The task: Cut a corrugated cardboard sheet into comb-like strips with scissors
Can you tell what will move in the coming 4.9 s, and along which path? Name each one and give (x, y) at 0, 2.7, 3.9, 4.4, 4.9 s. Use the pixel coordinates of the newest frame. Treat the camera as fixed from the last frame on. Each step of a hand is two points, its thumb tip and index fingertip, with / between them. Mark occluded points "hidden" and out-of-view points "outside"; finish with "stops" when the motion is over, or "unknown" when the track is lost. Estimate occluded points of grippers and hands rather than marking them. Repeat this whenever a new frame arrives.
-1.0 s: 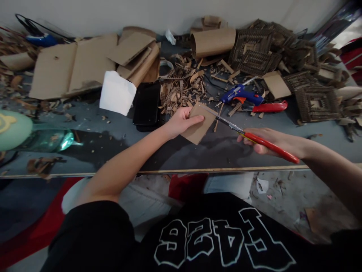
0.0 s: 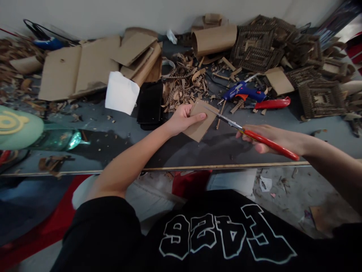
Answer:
red and yellow handled scissors: (243, 131) hidden (260, 125) (260, 124) (264, 117)
small cardboard square: (200, 121) (204, 129) (199, 102) (199, 123) (201, 122)
left hand: (208, 116)/(204, 115) (213, 127)/(212, 127) (194, 97)/(201, 86) (202, 111)/(203, 106) (205, 143)/(215, 110)

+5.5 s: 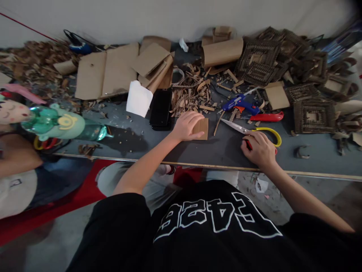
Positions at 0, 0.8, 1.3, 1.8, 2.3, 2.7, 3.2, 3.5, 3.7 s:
red and yellow handled scissors: (249, 133) (249, 133) (249, 133) (249, 133) (249, 133) (249, 133) (249, 133) (245, 126) (245, 126)
large corrugated cardboard sheet: (150, 59) (150, 59) (150, 59) (150, 59) (150, 59) (150, 59) (150, 59) (149, 60) (137, 43)
medium plain cardboard sheet: (152, 73) (152, 73) (152, 73) (152, 73) (152, 73) (152, 73) (152, 73) (156, 72) (141, 55)
thin corrugated cardboard strip: hidden hidden (182, 83) (181, 85) (196, 100) (199, 102) hidden hidden hidden
left hand: (204, 134)/(205, 118) (206, 140)/(206, 127) (189, 111)/(191, 112) (189, 111)/(192, 113) (192, 115)/(193, 107) (191, 111)/(191, 108) (165, 90)/(156, 82) (156, 76)/(138, 73) (136, 60)/(126, 64)
right hand: (244, 142)/(241, 140) (243, 139)/(241, 140) (207, 100)/(205, 102) (191, 96)/(195, 99) (197, 96)/(201, 99) (213, 109)/(212, 110) (263, 142)/(265, 140) (251, 136)/(254, 133) (251, 134)/(252, 133)

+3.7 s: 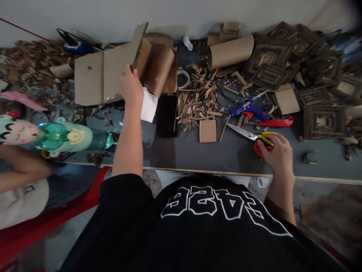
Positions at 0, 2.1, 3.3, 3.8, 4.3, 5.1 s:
large corrugated cardboard sheet: (139, 45) hidden (210, 104) (213, 119) (201, 127) (192, 123)
medium plain cardboard sheet: (144, 57) (197, 98) stops
right hand: (259, 141)/(260, 138) (262, 139)/(261, 138) (226, 130)/(223, 131) (239, 129)/(258, 108) (220, 146)/(223, 142) (222, 127)/(221, 125)

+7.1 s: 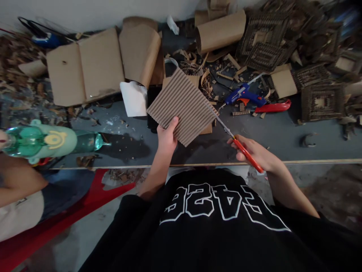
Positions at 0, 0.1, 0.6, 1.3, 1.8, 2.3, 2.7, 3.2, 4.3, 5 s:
red and yellow handled scissors: (234, 138) (233, 139) (231, 140) (232, 143) (231, 144) (232, 144) (231, 146) (226, 143) (228, 137) (223, 134)
large corrugated cardboard sheet: (182, 107) (182, 107) (179, 107) (182, 108) (183, 112) (185, 116) (190, 119) (187, 120) (196, 129) (191, 128)
left hand: (178, 117)/(173, 115) (178, 117)/(172, 116) (176, 120)/(169, 117) (177, 122)/(172, 117) (180, 129)/(173, 122) (180, 131)/(173, 124) (184, 136)/(178, 127) (182, 133)/(175, 127) (191, 140)/(183, 125) (186, 138)/(179, 127)
right hand: (234, 154)/(233, 149) (233, 155)/(233, 150) (224, 148)/(234, 150) (221, 141)/(236, 153) (219, 148)/(232, 151) (218, 145)/(238, 155) (219, 157)/(231, 154) (217, 144)/(233, 154) (215, 142)/(225, 147) (205, 134)/(222, 147)

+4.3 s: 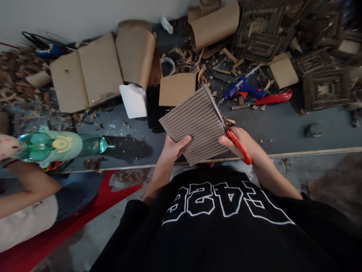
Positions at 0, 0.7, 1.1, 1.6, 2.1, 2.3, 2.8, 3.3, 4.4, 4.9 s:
red and yellow handled scissors: (226, 130) (220, 128) (219, 126) (229, 134) (230, 138) (228, 138) stops
large corrugated cardboard sheet: (196, 125) (191, 126) (193, 128) (158, 111) (171, 108) (170, 108) (171, 107) (170, 107) (174, 110) (174, 111)
left hand: (191, 137)/(183, 123) (186, 135)/(178, 125) (187, 138)/(181, 130) (157, 121)/(149, 118) (171, 120)/(162, 116) (170, 121)/(162, 118) (169, 120)/(160, 117) (169, 120)/(159, 118) (172, 124)/(164, 116) (171, 125)/(165, 118)
right hand: (214, 137)/(226, 142) (204, 129)/(223, 142) (206, 124)/(223, 139) (222, 144)/(224, 145) (222, 151)/(226, 147) (220, 150)/(224, 147) (221, 149)/(225, 147) (218, 149)/(225, 147) (211, 148)/(225, 150) (215, 140)/(228, 150)

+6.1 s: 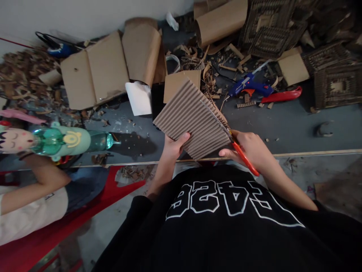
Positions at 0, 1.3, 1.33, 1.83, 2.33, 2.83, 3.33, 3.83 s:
red and yellow handled scissors: (232, 139) (229, 136) (229, 136) (231, 131) (234, 126) (231, 127) (226, 123) (227, 131)
large corrugated cardboard sheet: (192, 119) (192, 122) (192, 122) (199, 120) (200, 115) (198, 118) (197, 120) (199, 130)
left hand: (189, 135)/(181, 124) (190, 134)/(181, 120) (190, 134)/(181, 121) (194, 130)/(188, 122) (198, 125)/(188, 109) (194, 128)/(188, 117) (189, 121)/(186, 118) (190, 112)/(186, 113)
right hand: (215, 147)/(229, 145) (210, 141)/(232, 144) (210, 141)/(233, 145) (214, 146)/(232, 145) (226, 136)/(232, 138) (222, 143)/(231, 140) (224, 133)/(234, 138) (224, 137)/(237, 142)

